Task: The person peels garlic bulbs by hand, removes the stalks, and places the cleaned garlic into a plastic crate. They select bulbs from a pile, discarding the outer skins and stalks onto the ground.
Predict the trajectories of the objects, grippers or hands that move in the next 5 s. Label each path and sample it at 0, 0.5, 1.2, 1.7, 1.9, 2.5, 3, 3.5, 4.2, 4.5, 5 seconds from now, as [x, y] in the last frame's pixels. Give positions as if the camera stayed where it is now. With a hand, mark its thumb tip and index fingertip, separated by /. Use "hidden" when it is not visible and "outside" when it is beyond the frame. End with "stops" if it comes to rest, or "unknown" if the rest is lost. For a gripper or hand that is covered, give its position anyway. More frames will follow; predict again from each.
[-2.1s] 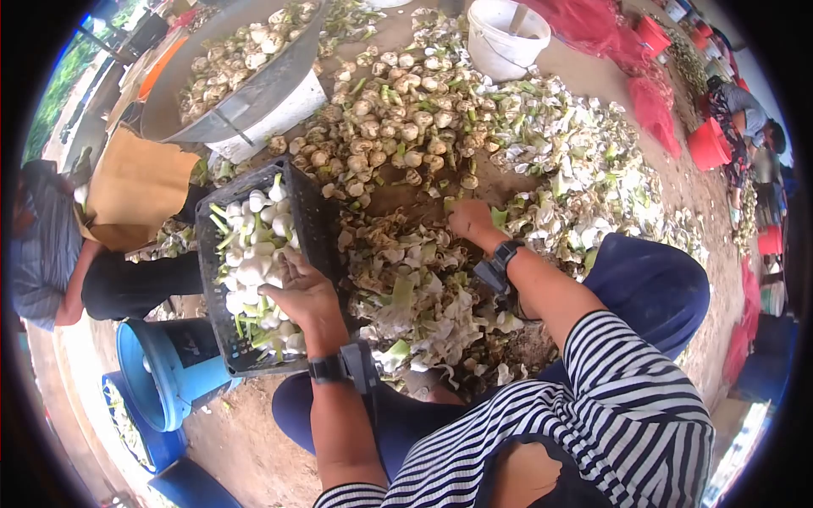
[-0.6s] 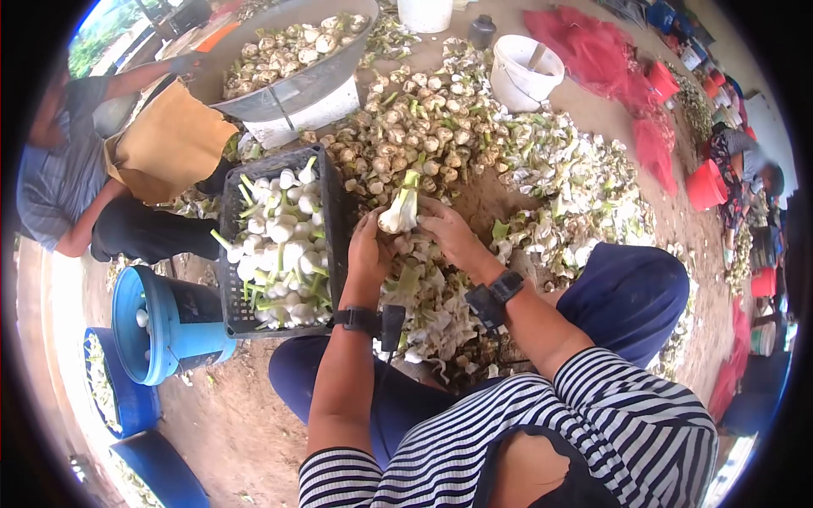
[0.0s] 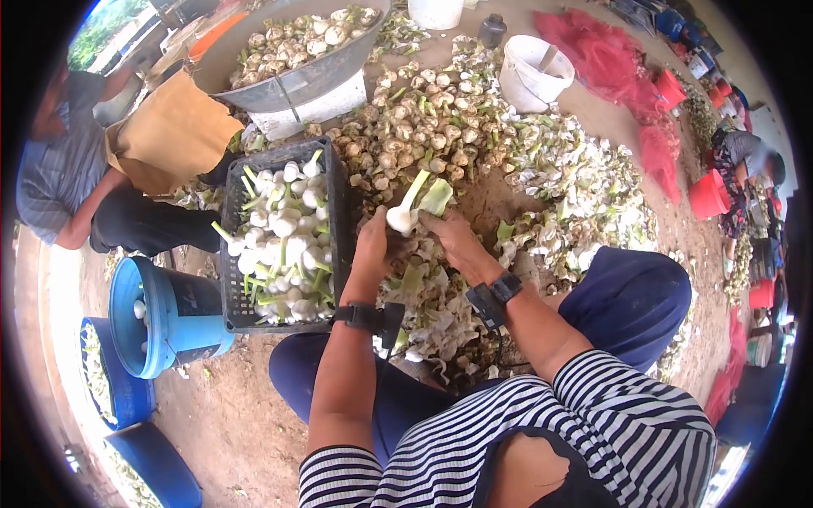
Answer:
garlic bulb with green stalk: [401, 217] [385, 212] hidden hidden hidden hidden hidden hidden hidden hidden hidden
garlic bulb with green stalk: hidden hidden hidden [431, 211] [419, 226] [415, 217] [411, 209] [400, 217] [380, 214] [400, 211] hidden
left hand: [386, 208]/[402, 221] [369, 204]/[383, 203] [408, 196]/[416, 196] [422, 214]/[412, 206] [425, 237]/[416, 212] [394, 213]/[398, 203] [402, 210]/[399, 199] [412, 213]/[405, 207] [362, 207]/[376, 209] [382, 202]/[394, 204] [388, 192]/[400, 195]
right hand: [422, 212]/[412, 213] [414, 251]/[407, 247] [452, 190]/[443, 181] [448, 202]/[448, 200] [432, 215]/[435, 219] [433, 213]/[430, 212] [424, 207]/[417, 203] [427, 215]/[425, 215] [438, 245]/[432, 231] [420, 196]/[414, 192] [461, 171]/[473, 179]

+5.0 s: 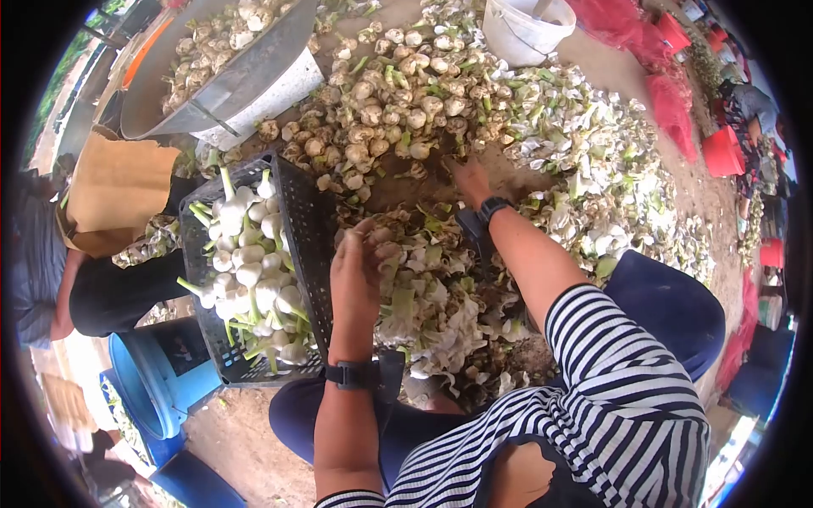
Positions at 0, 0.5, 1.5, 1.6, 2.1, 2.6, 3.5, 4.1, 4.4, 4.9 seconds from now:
garlic bulb with green stalk: hidden [382, 238] [369, 240] [358, 249] [372, 258] [390, 249] hidden hidden hidden hidden
left hand: [348, 232]/[369, 224] [377, 245]/[373, 236] [341, 251]/[353, 231] [328, 250]/[343, 235] [348, 250]/[362, 235] [404, 263]/[391, 239] [365, 234]/[376, 222] [399, 262]/[384, 239] [407, 265]/[399, 248] [380, 259]/[380, 237]
right hand: [448, 158]/[465, 161] [395, 237]/[388, 221] [425, 222]/[416, 207] [433, 215]/[422, 194] [396, 252]/[393, 238] [400, 247]/[405, 229] [455, 162]/[461, 164] [406, 241]/[401, 241] [419, 244]/[410, 241] [405, 244]/[395, 238]

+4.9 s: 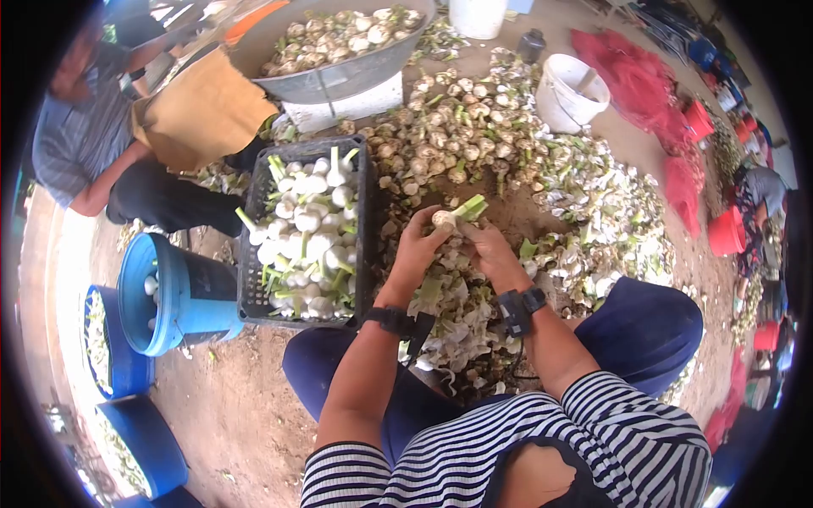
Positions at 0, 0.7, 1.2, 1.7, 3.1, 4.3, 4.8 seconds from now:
left hand: [444, 219]/[444, 209] [419, 207]/[425, 208] [340, 218]/[368, 201] [444, 218]/[449, 222] [429, 201]/[438, 198] [445, 222]/[438, 214] [413, 200]/[421, 201]
right hand: [461, 218]/[453, 214] [454, 240]/[453, 229] [462, 230]/[460, 227] [445, 207]/[445, 198] [451, 201]/[444, 198] [455, 220]/[453, 214] [447, 227]/[450, 226]

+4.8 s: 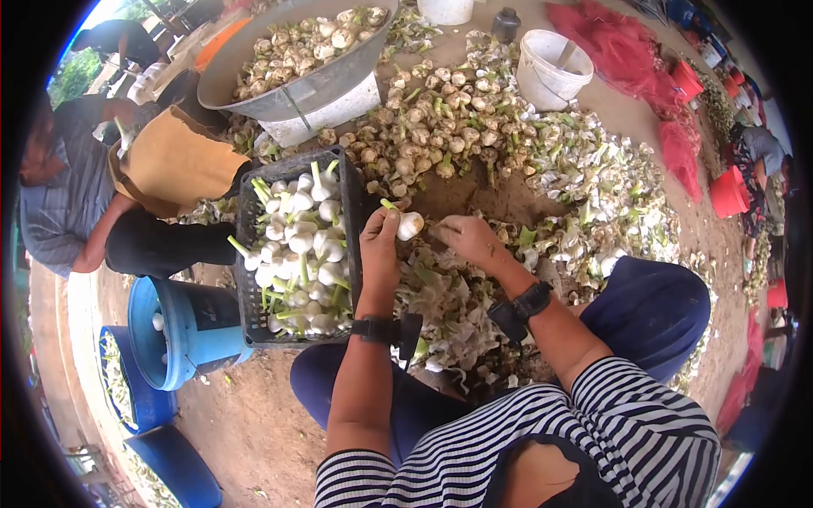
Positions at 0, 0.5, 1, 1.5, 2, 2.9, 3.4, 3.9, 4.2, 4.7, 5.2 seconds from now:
garlic bulb with green stalk: [408, 225] [418, 227] [406, 228] [419, 228] [335, 216] hidden hidden hidden hidden hidden hidden
left hand: [394, 211]/[403, 211] [417, 219]/[414, 209] [387, 210]/[400, 212] [413, 219]/[413, 215] [330, 218]/[337, 209] [418, 227]/[405, 216] [418, 216]/[417, 204] [435, 221]/[426, 209] [398, 210]/[406, 202] [391, 208]/[414, 210] [416, 215]/[416, 212]
right hand: [434, 233]/[437, 230] [428, 232]/[429, 232] [434, 229]/[431, 217] [433, 226]/[429, 233] [453, 247]/[447, 239] [431, 203]/[425, 200] [440, 207]/[430, 196] [445, 203]/[435, 196] [441, 203]/[433, 196] [433, 216]/[428, 212] [446, 205]/[443, 203]

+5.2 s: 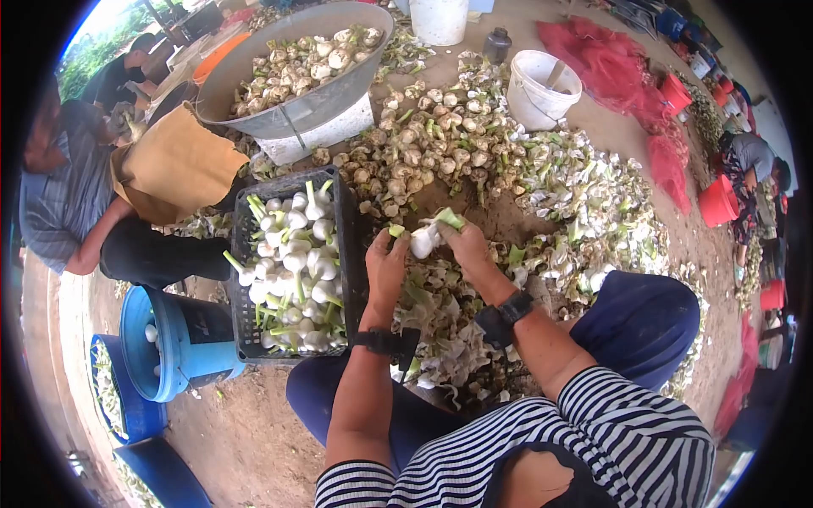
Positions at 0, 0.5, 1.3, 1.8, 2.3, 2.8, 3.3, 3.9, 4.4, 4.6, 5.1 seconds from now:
garlic bulb with green stalk: [417, 241] [413, 244] [425, 250] [399, 238] hidden hidden hidden hidden hidden hidden hidden
garlic bulb with green stalk: hidden hidden hidden hidden hidden hidden [414, 243] [424, 237] [425, 234] [419, 241] [433, 251]
left hand: [408, 234]/[408, 232] [407, 240]/[399, 234] [419, 247]/[414, 242] [381, 232]/[393, 231] [319, 243]/[334, 232] [417, 237]/[423, 237] [421, 252]/[405, 236] [424, 241]/[412, 222] [424, 240]/[417, 225] [398, 232]/[419, 234] [422, 239]/[422, 241]
right hand: [437, 225]/[434, 223] [431, 239]/[429, 232] [439, 243]/[439, 238] [431, 274]/[425, 278] [464, 237]/[457, 227] [478, 195]/[473, 189] [431, 232]/[424, 230] [447, 229]/[439, 218] [443, 229]/[433, 222] [445, 235]/[437, 227] [447, 236]/[449, 232]

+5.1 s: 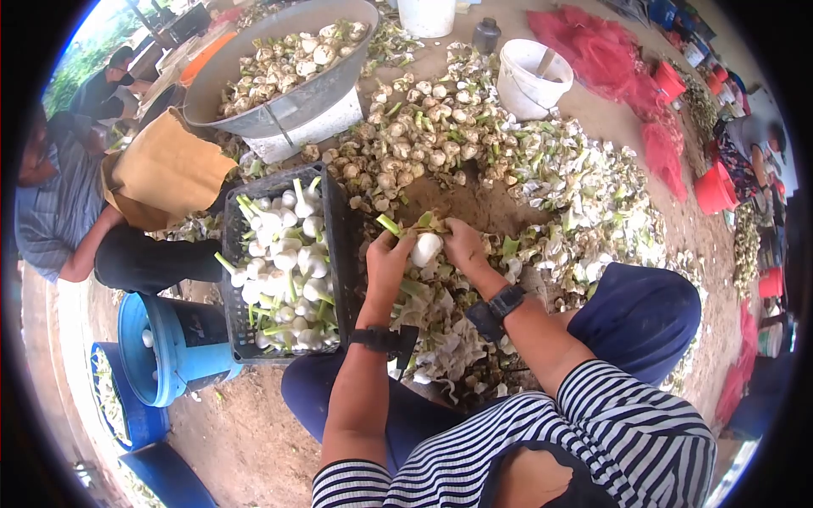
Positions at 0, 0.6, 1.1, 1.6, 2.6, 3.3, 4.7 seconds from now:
garlic bulb with green stalk: [423, 245] [383, 229] [361, 221] hidden hidden hidden hidden
left hand: [411, 234]/[411, 235] [363, 232]/[375, 229] [344, 226]/[354, 218] [449, 290]/[442, 272] [411, 237]/[401, 227] [406, 227]/[404, 217] [424, 242]/[424, 234]
right hand: [437, 229]/[439, 225] [433, 248]/[435, 229] [434, 199]/[426, 201] [456, 182]/[453, 174] [421, 229]/[417, 227] [427, 225]/[424, 223] [443, 243]/[450, 242]

